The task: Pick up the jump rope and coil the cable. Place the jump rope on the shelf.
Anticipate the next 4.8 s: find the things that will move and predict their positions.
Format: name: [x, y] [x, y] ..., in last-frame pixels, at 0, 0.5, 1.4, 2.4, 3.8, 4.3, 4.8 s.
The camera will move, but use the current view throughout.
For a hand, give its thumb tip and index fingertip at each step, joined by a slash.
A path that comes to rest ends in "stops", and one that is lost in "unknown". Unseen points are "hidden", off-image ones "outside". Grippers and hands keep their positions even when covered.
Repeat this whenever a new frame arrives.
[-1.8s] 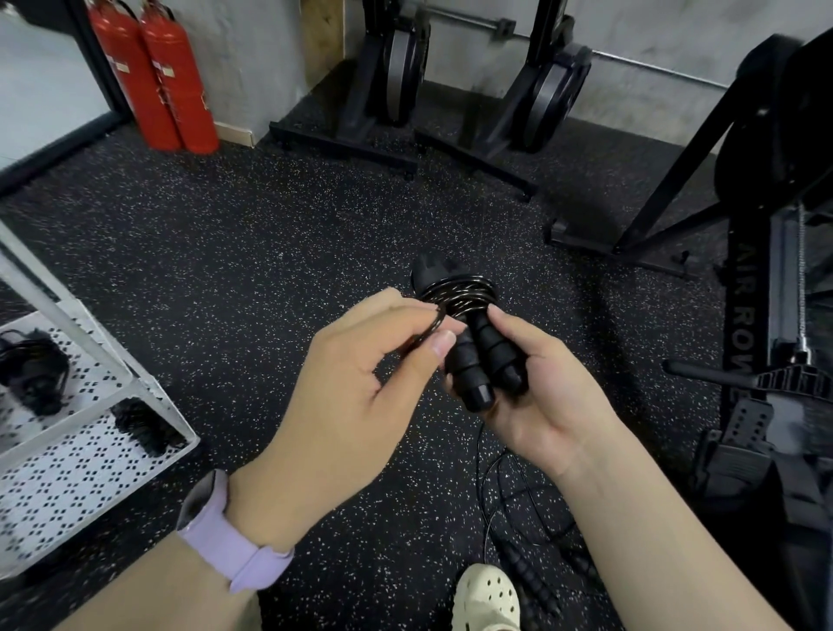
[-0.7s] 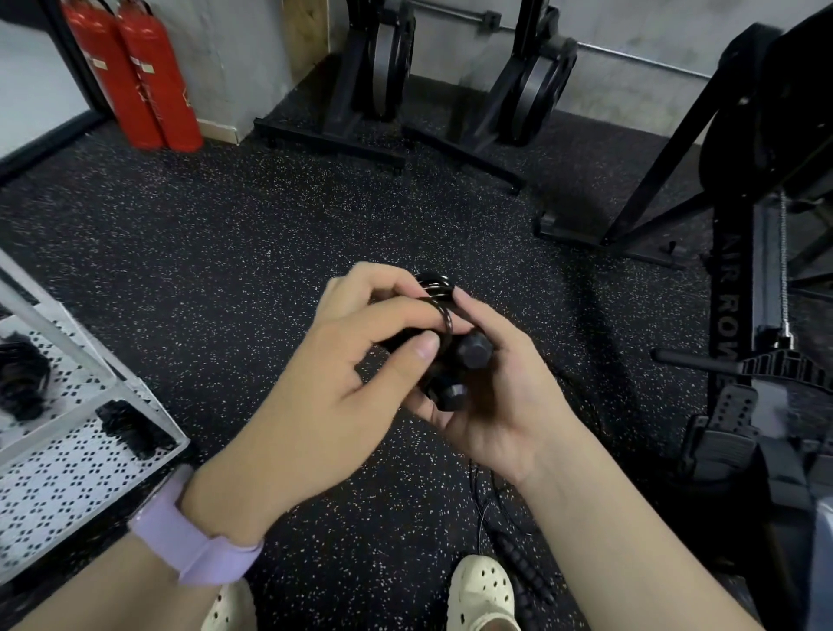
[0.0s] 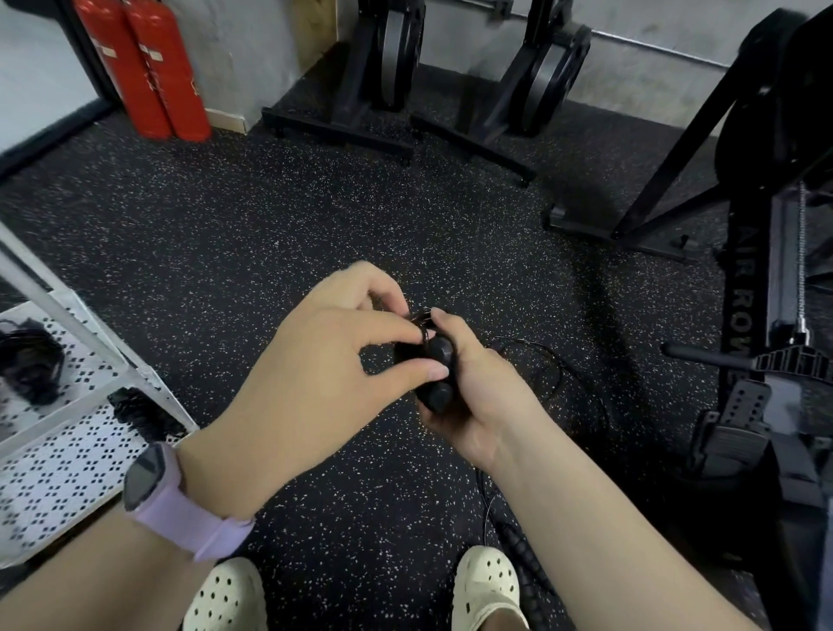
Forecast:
black jump rope with foam handles: [433, 360] [459, 333] [506, 318] [449, 304] hidden hidden hidden
left hand: [444, 372]/[430, 349] [439, 336]/[445, 317] [467, 335]/[480, 292] [392, 268]/[414, 276] unknown
right hand: [421, 309]/[425, 340] [460, 284]/[470, 326] [492, 278]/[512, 318] [430, 290]/[437, 283] unknown

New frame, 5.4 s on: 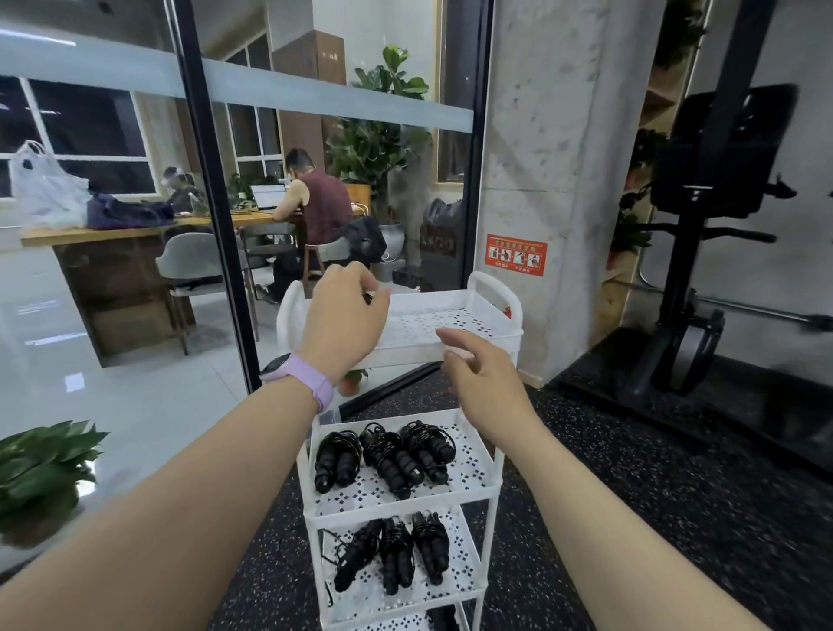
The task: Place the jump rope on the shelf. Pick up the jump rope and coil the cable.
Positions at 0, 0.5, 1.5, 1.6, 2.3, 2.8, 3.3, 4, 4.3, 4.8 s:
black jump rope with foam handles: [374, 311] [384, 333] hidden hidden hidden hidden hidden hidden hidden hidden
left hand: [386, 285]/[376, 289] [648, 402]/[651, 420] outside outside outside outside outside [700, 630]/outside outside outside
right hand: [452, 351]/[438, 326] [662, 423]/[635, 401] outside outside outside outside outside outside outside outside

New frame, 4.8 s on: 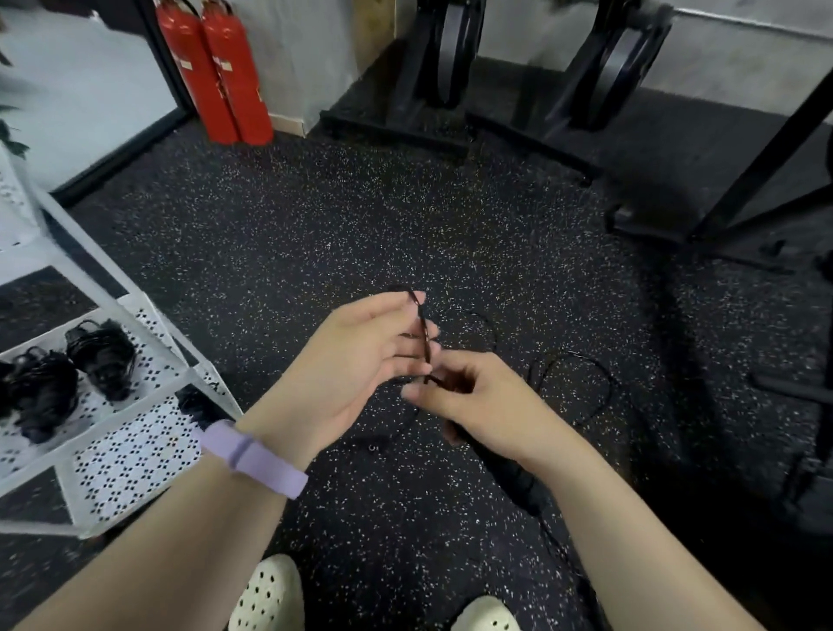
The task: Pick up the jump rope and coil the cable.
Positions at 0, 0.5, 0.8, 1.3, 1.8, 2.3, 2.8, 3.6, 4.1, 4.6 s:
black jump rope with foam handles: [482, 442] [521, 413] [543, 421] [508, 438] [503, 426] [493, 448] [502, 423] [481, 409] [459, 381] [461, 375]
left hand: [413, 307]/[431, 298] [484, 410]/[501, 401] [502, 390]/[491, 418] [429, 299]/[451, 313] [460, 389]/[451, 414] [412, 293]/[432, 305] [522, 361]/[505, 401] [517, 377]/[502, 347] [492, 329]/[472, 320] [489, 319]/[470, 312]
right hand: [408, 388]/[412, 393] [512, 316]/[494, 337] [516, 315]/[491, 344] [461, 361]/[453, 382] [490, 324]/[474, 335] [444, 360]/[436, 385] [553, 286]/[499, 312] [510, 351]/[477, 323] [461, 352]/[424, 360] [455, 381]/[424, 382]

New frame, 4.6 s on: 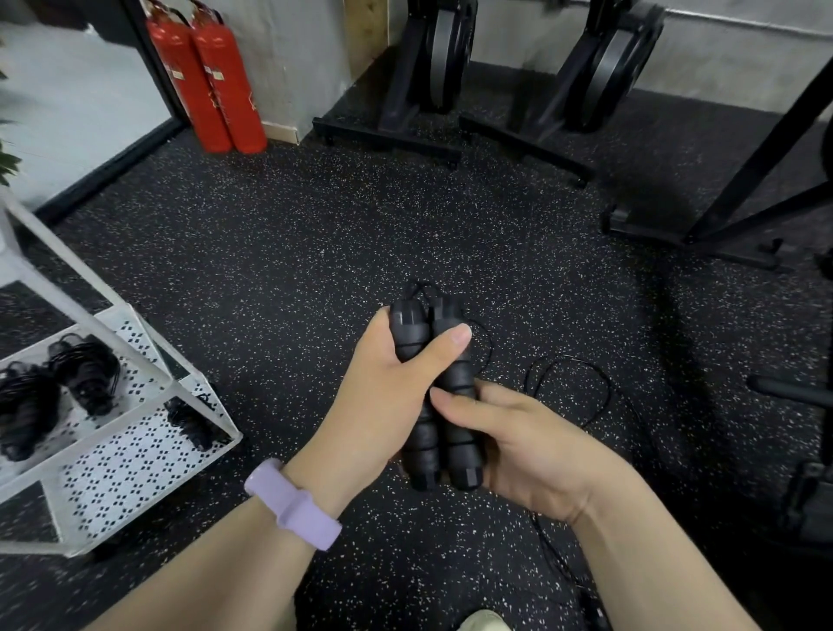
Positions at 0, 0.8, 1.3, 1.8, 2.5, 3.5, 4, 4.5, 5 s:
black jump rope with foam handles: [436, 390] [475, 404] [512, 375] [518, 366] [487, 418] [471, 356] [469, 385] [457, 376] [532, 327]
left hand: [466, 330]/[448, 322] [361, 274]/[408, 309] [419, 314]/[422, 349] [461, 341]/[470, 396] [436, 351]/[393, 385] [518, 350]/[480, 410] [482, 317]/[480, 375] [472, 309]/[464, 371] [445, 384]/[416, 406]
right hand: [431, 396]/[401, 397] [450, 423]/[411, 411] [484, 384]/[432, 348] [492, 364]/[451, 329] [485, 446]/[487, 448] [456, 391]/[455, 333] [455, 405]/[431, 338] [440, 386]/[419, 345] [511, 328]/[497, 293]

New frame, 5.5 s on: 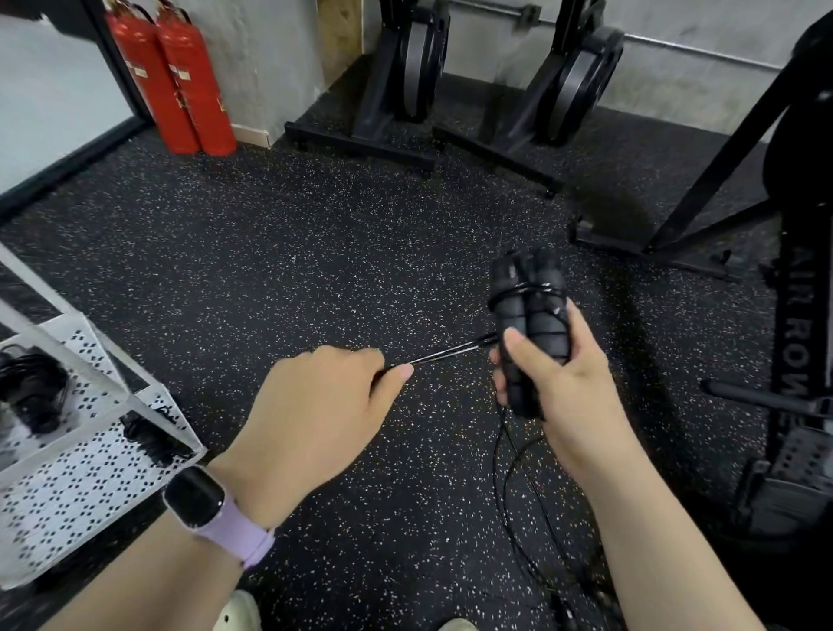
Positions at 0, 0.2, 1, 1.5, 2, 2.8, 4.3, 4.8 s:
black jump rope with foam handles: [530, 328] [500, 353] [430, 496] [457, 381] [439, 374] [546, 324] [572, 313] [598, 310]
left hand: [412, 357]/[363, 393] [416, 371]/[388, 384] [432, 419]/[417, 436] [419, 365]/[423, 404] [399, 403]/[398, 407] [359, 331]/[358, 373] [423, 406]/[425, 396] [437, 388]/[469, 384]
right hand: [506, 336]/[515, 299] [484, 367]/[490, 318] [430, 545]/[429, 516] [447, 410]/[419, 367] [424, 390]/[412, 356] [529, 322]/[512, 287] [552, 303]/[516, 298] [590, 300]/[548, 295]

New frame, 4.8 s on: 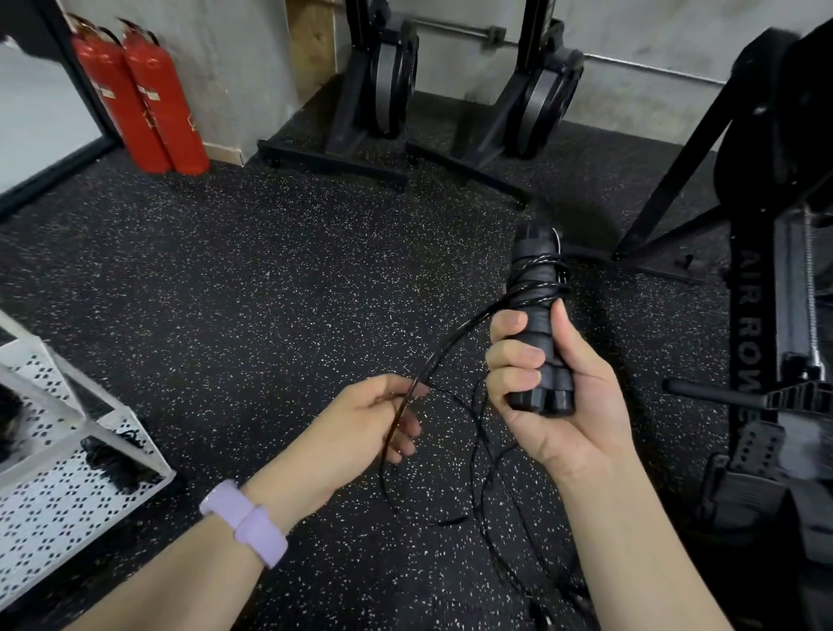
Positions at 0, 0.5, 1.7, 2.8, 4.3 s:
black jump rope with foam handles: [538, 316] [517, 323] [551, 316] [544, 335] [337, 383]
left hand: [393, 398]/[425, 392] [430, 409]/[447, 387] [266, 506]/[247, 510] [244, 379]/[251, 401] [353, 352]/[329, 427]
right hand: [522, 306]/[490, 303] [499, 314]/[459, 320] [543, 302]/[517, 295] [529, 324]/[530, 310] [326, 457]/[358, 341]

